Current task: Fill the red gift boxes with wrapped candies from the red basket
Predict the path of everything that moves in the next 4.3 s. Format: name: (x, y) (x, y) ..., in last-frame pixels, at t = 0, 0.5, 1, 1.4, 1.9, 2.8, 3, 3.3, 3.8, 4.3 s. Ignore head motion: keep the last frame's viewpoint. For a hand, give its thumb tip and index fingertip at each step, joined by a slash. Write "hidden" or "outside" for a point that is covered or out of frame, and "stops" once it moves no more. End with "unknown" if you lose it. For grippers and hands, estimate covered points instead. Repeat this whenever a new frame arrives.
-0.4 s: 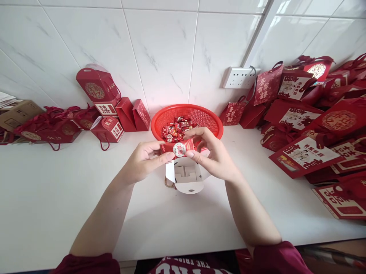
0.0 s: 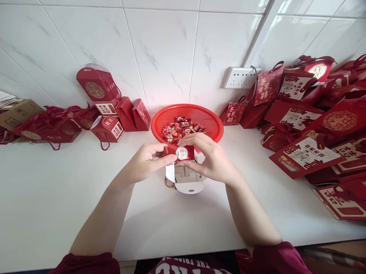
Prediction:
left hand: (177, 156)/(180, 156) (179, 159)/(181, 158) (179, 157)/(177, 162) (177, 154)/(177, 162) (179, 156)/(177, 164) (179, 158)/(178, 166) (175, 153)/(177, 159) (178, 154)/(180, 155) (179, 154)/(179, 164) (181, 155)/(184, 160)
right hand: (181, 163)/(179, 150) (184, 163)/(182, 155) (184, 160)/(181, 152) (189, 161)/(186, 151) (190, 162)/(187, 155) (186, 163)/(184, 157) (184, 161)/(184, 143) (191, 142)/(189, 149) stops

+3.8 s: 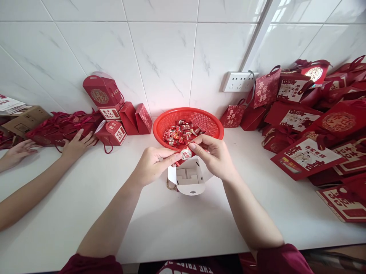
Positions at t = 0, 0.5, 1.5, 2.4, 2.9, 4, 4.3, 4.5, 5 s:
red candy packet with round white label: (185, 154) (186, 154) (182, 153) (180, 155) (179, 156) (180, 154) (155, 147) (147, 143) (189, 178)
left hand: (181, 156)/(182, 165) (183, 157)/(185, 161) (181, 159)/(182, 160) (179, 168)/(179, 169) (181, 162)/(181, 167) (175, 153)/(178, 152) (151, 140)/(148, 141) (146, 137)/(143, 137) (184, 179)/(187, 167)
right hand: (190, 145)/(191, 151) (191, 146)/(193, 152) (186, 149)/(184, 160) (187, 151)/(196, 168) (185, 155)/(191, 170) (187, 156)/(193, 166) (200, 146)/(206, 156) (208, 141)/(213, 151) (211, 132)/(211, 136)

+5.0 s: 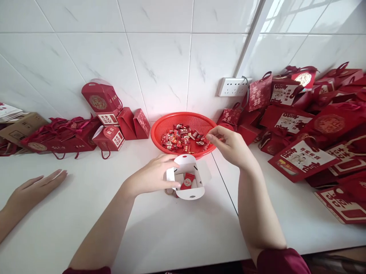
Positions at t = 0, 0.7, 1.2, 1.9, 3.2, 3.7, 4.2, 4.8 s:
small red wrapped candy: hidden hidden (185, 139) (185, 153) (190, 170) (185, 186) stops
left hand: (182, 184)/(185, 171) (184, 194)/(185, 169) (179, 184)/(183, 178) (185, 158)/(183, 162) (177, 154)/(180, 146) (175, 155)/(172, 147) stops
right hand: (208, 136)/(208, 140) (182, 145)/(182, 142) (184, 139)/(181, 136) (189, 154)/(188, 152) (191, 158)/(189, 163) (192, 141)/(191, 145) (180, 147)/(181, 143) (189, 139)/(187, 139)

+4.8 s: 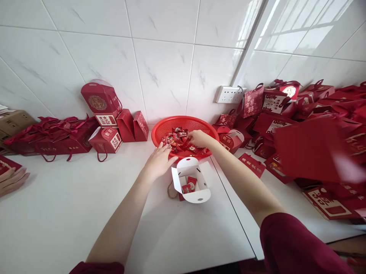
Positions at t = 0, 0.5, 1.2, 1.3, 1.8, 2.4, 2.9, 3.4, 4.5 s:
red gift box with gold rope handles: (191, 183) (191, 183) (191, 183) (191, 183) (190, 184) (190, 189) (166, 184) (84, 125) (106, 127)
long red wrapped candy: (186, 142) (211, 143) (190, 184) (190, 184) hidden hidden hidden hidden hidden
left hand: (177, 156)/(173, 150) (187, 154)/(179, 162) (169, 171)/(172, 170) (177, 187)/(178, 170) (183, 192)/(186, 186) (188, 201)/(187, 179) (163, 196)/(168, 181) (83, 120)/(68, 112) (116, 138)/(91, 115)
right hand: (190, 142)/(188, 142) (219, 143)/(215, 141) (225, 154)/(220, 149) (223, 164)/(216, 155) (201, 185)/(197, 174) (196, 188)/(196, 169) (196, 190)/(194, 175) (199, 184)/(197, 173) (197, 184)/(194, 176)

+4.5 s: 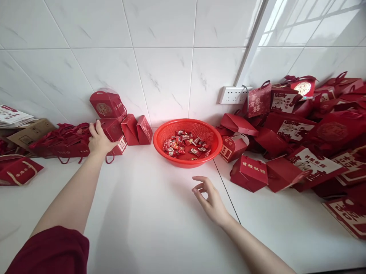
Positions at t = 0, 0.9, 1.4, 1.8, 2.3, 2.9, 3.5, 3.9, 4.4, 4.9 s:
red gift box with red cord handles: (249, 174) (249, 174) (241, 182) (195, 197) (192, 195) (187, 185) (193, 191) (190, 191) (188, 190) (190, 194)
left hand: (121, 142)/(98, 121) (183, 195)/(192, 185) (178, 190)/(183, 178) (181, 191)/(188, 175) (169, 202)/(178, 211) (185, 199)/(193, 194) (188, 203)/(194, 189) (183, 195)/(184, 172) (182, 194)/(168, 171) (183, 198)/(177, 175)
right hand: (196, 190)/(193, 181) (224, 195)/(225, 180) (239, 189)/(245, 171) (219, 194)/(206, 194) (209, 184)/(197, 189) (198, 189)/(193, 188) (209, 190)/(203, 189) (207, 196)/(195, 193) (204, 190)/(196, 168) (203, 196)/(199, 181)

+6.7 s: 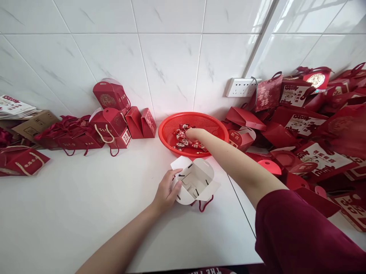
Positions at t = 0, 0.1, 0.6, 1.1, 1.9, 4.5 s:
left hand: (179, 182)/(182, 171) (180, 182)/(182, 171) (180, 181)/(182, 171) (180, 182)/(182, 171) (199, 151)/(189, 160) unknown
right hand: (184, 142)/(185, 138) (189, 143)/(190, 139) (180, 139)/(179, 134) (182, 139)/(181, 137) (206, 154)/(202, 139) (211, 153)/(204, 147)

